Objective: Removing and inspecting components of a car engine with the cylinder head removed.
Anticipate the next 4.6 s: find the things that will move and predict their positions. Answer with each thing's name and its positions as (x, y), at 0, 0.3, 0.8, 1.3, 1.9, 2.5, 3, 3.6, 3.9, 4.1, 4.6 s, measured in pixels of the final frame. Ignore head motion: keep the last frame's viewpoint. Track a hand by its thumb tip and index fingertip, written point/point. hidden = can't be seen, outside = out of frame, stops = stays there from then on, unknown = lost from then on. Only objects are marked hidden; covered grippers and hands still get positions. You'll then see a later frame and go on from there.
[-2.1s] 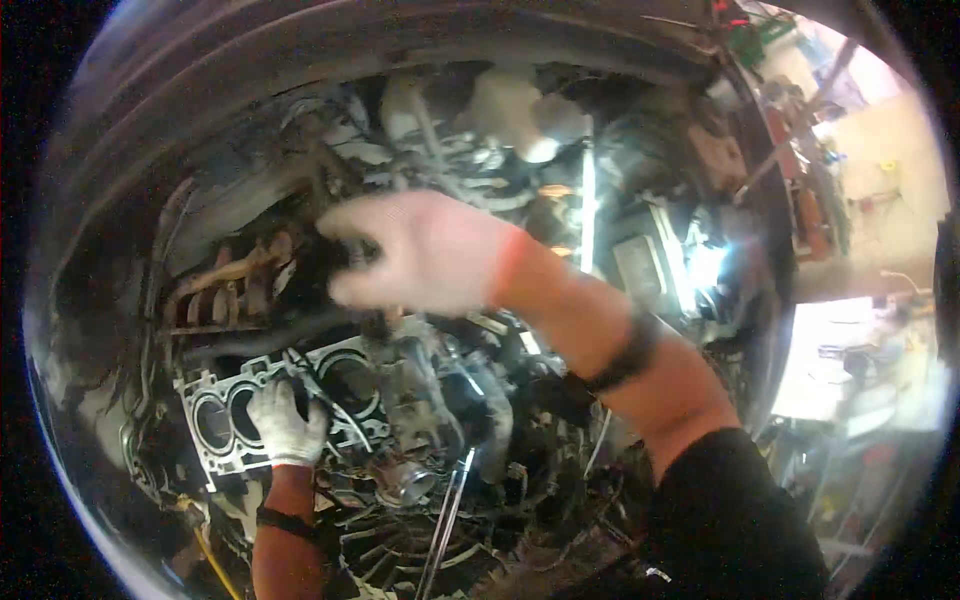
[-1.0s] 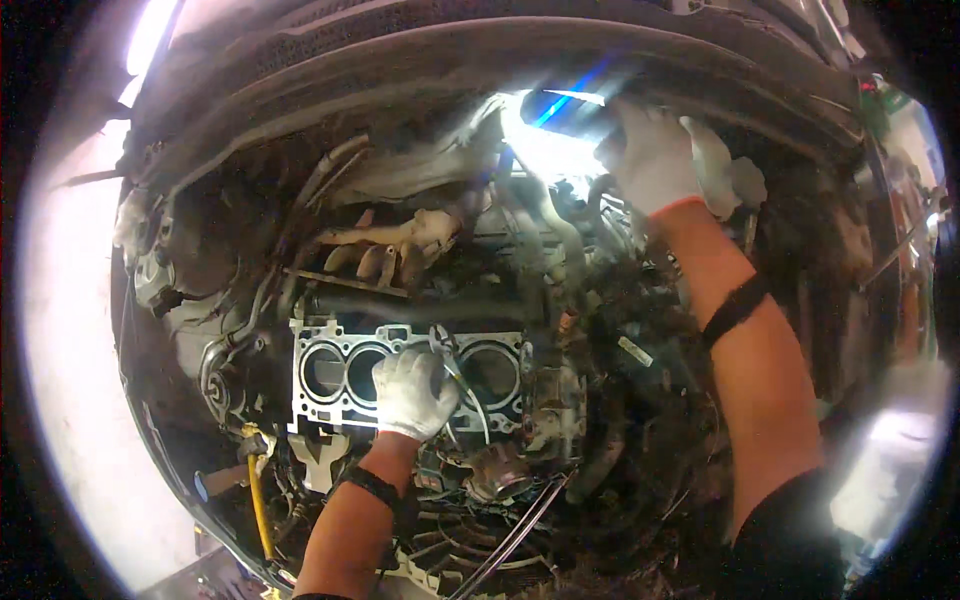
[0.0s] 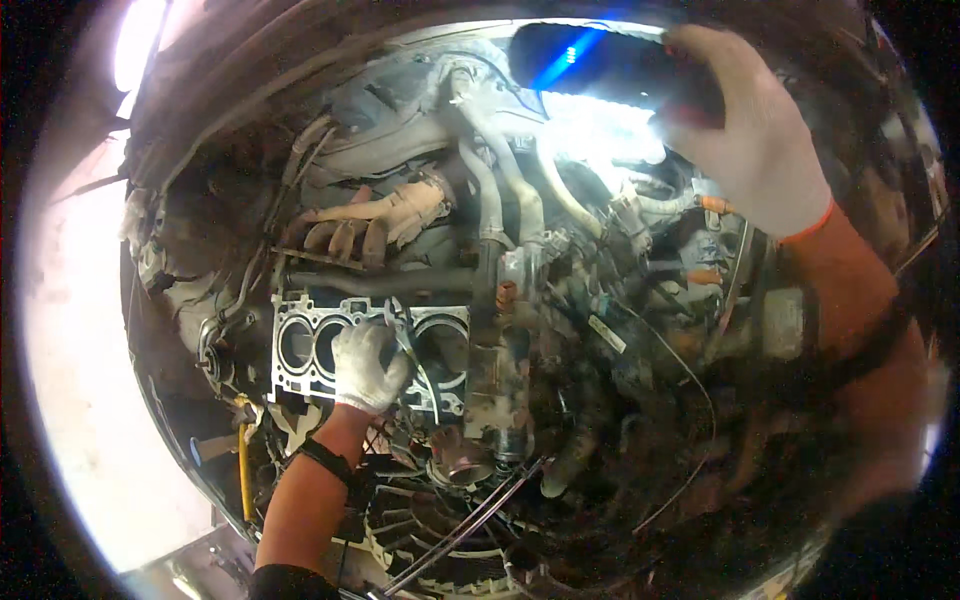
handheld LED work light: (612, 72) (606, 79) (612, 58) (614, 52) (639, 57) (627, 62) (622, 68) (612, 77) (614, 76) (587, 108) (591, 155)
metal slip-joint pliers: (410, 348) (410, 348) (410, 348) (401, 346) (385, 119) (419, 101) (437, 107) (378, 209) (363, 313) (379, 373) (384, 361)
left hand: (401, 358)/(388, 334) (396, 356)/(386, 331) (398, 357)/(387, 336) (387, 348)/(385, 347) (383, 131)/(367, 123) (411, 108)/(406, 102) (436, 121)/(426, 129) (356, 157)/(383, 172) (361, 317)/(374, 327) (393, 385)/(382, 388) (402, 366)/(393, 373)
right hand: (681, 111)/(683, 37) (661, 114)/(674, 59) (662, 96)/(671, 35) (659, 94)/(667, 35) (679, 110)/(692, 52) (671, 92)/(682, 42) (672, 89)/(684, 40) (666, 94)/(678, 39) (658, 94)/(677, 37) (644, 115)/(646, 56) (660, 189)/(649, 120)

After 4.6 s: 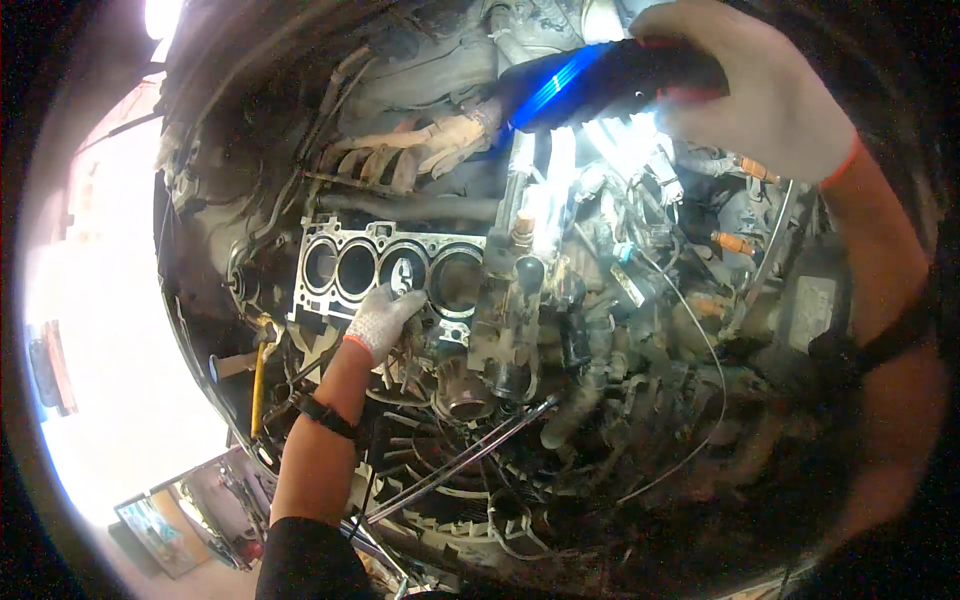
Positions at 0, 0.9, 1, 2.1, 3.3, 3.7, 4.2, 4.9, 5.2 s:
handheld LED work light: (607, 82) (617, 85) (619, 83) (889, 255) (903, 321) stops
metal slip-joint pliers: (401, 285) (403, 277) (405, 275) (414, 281) (646, 276) (605, 267) (586, 252) (581, 241) (585, 243)
left hand: (421, 292)/(412, 300) (423, 280)/(413, 292) (424, 281)/(414, 293) (433, 285)/(420, 285) (539, 336)/(493, 247) (502, 342)/(470, 245) stops
right hand: (684, 129)/(677, 56) (676, 100)/(666, 43) (680, 99)/(669, 42) (902, 331)/(924, 251) (632, 362)/(619, 320) (591, 304)/(588, 278) (573, 287)/(571, 248) (570, 313)/(558, 264) (570, 310)/(562, 263)

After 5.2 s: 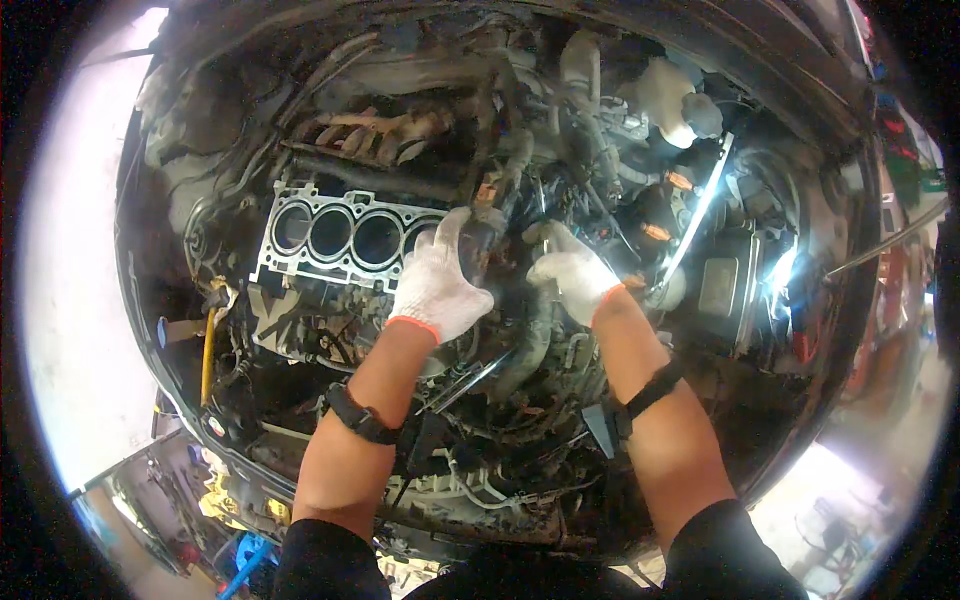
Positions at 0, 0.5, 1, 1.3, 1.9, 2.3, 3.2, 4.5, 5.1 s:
metal slip-joint pliers: (543, 222) (538, 211) (545, 204) (548, 201) (551, 197) (556, 219) (550, 205) (545, 214) (591, 194)
left hand: (477, 292)/(454, 214) (488, 292)/(460, 215) (503, 293)/(470, 216) (500, 296)/(467, 218) (501, 294)/(472, 218) (501, 293)/(473, 218) (500, 293)/(474, 219) (498, 292)/(474, 222) (500, 293)/(481, 224)
right hand: (530, 271)/(522, 237) (520, 246)/(520, 230) (524, 235)/(536, 224) (528, 241)/(533, 224) (528, 230)/(535, 223) (565, 253)/(555, 244) (545, 250)/(546, 245) (534, 226)/(548, 228) (599, 215)/(592, 220)

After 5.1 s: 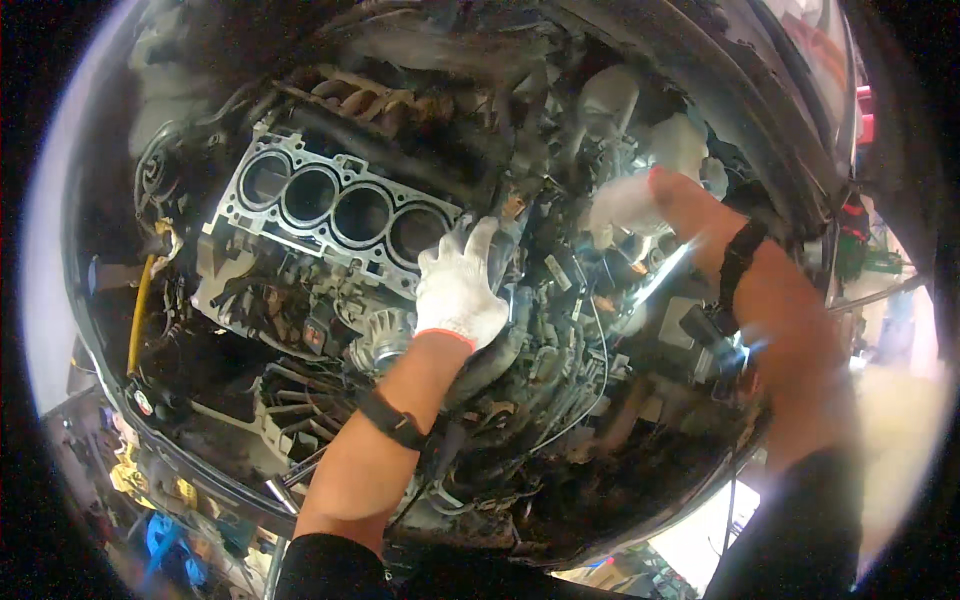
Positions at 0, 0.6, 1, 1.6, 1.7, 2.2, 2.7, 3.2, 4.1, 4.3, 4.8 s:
metal slip-joint pliers: (588, 219) (575, 210) (555, 226) (577, 198) (583, 197) (587, 184) (582, 173) (581, 176) (587, 174) stops
left hand: (485, 296)/(480, 224) (488, 295)/(483, 222) (486, 293)/(481, 222) (485, 297)/(480, 224) (486, 297)/(482, 223) (487, 293)/(482, 223) (486, 295)/(482, 223) (486, 294)/(481, 223) (563, 142)/(543, 132) (571, 148)/(551, 134) (569, 149)/(548, 142)
right hand: (593, 240)/(581, 242) (604, 221)/(593, 216) (553, 253)/(551, 246) (577, 193)/(558, 199) (583, 194)/(560, 200) (594, 165)/(580, 174) (595, 145)/(590, 167) (608, 181)/(593, 152) (596, 152)/(592, 170) (594, 151)/(593, 151) (606, 147)/(594, 137)

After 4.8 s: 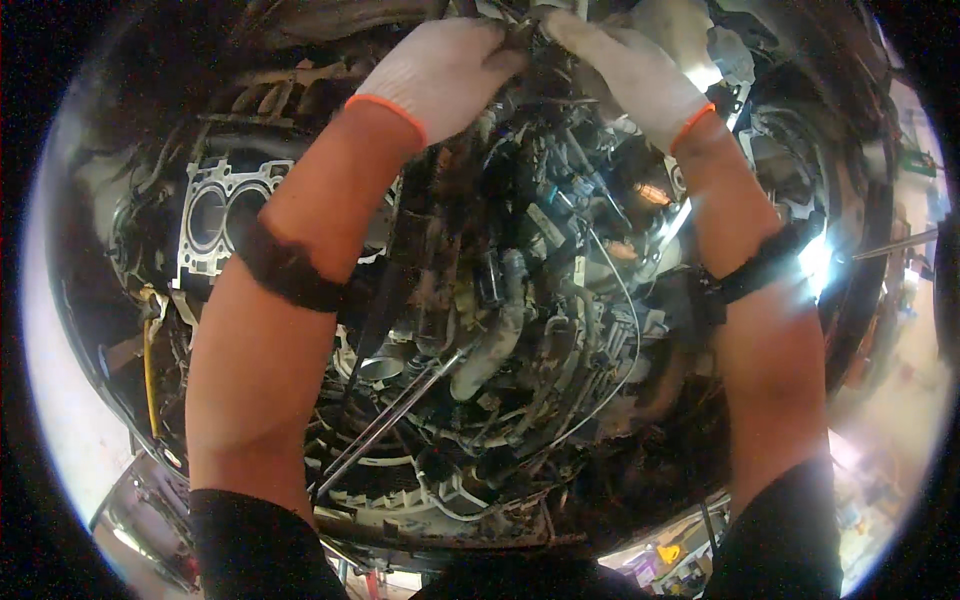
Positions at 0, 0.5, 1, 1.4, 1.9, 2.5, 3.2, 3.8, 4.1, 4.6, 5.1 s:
metal slip-joint pliers: (552, 87) (533, 81) (543, 99) (548, 101) (553, 102) (555, 112) (546, 106) (533, 202) (540, 204) (553, 164) (524, 134)
left hand: (514, 58)/(489, 58) (508, 124)/(470, 63) (441, 254)/(408, 177) (441, 266)/(413, 186) (454, 266)/(424, 184) (457, 264)/(424, 181) (457, 266)/(422, 184) (453, 263)/(423, 187) (457, 261)/(428, 185) stops
right hand: (553, 37)/(545, 32) (537, 43)/(525, 37) (588, 80)/(584, 60) (441, 44)/(465, 54) (597, 100)/(600, 77) (626, 112)/(622, 102) (608, 103)/(583, 90) (538, 199)/(543, 201) (538, 181)/(530, 190) (572, 160)/(561, 167) (498, 130)/(517, 141)

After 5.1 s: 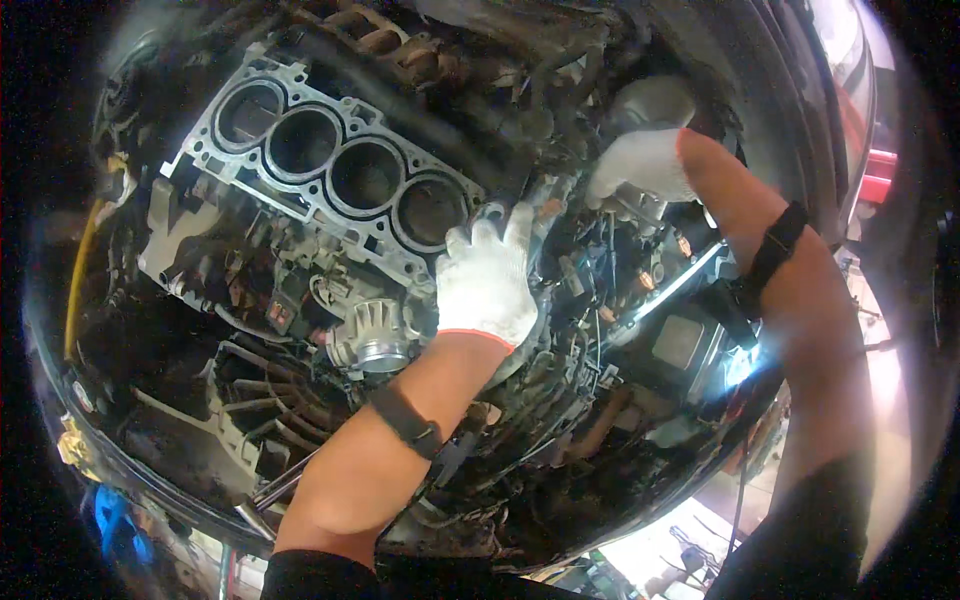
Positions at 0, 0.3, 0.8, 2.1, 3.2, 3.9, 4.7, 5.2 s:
metal slip-joint pliers: (607, 208) (616, 204) (601, 196) (578, 238) (577, 268) (565, 278) (566, 297) (567, 297)
left hand: (506, 274)/(514, 206) (504, 271)/(513, 207) (506, 272)/(513, 211) (569, 276)/(557, 259) (534, 300)/(533, 318) (549, 327)/(537, 305) (538, 327)/(539, 327) (569, 372)/(556, 312)
right hand: (595, 197)/(594, 209) (601, 194)/(604, 206) (593, 192)/(605, 200) (584, 298)/(599, 277) (620, 311)/(603, 304) (593, 322)/(583, 310) (595, 323)/(580, 327) (557, 341)/(540, 295)

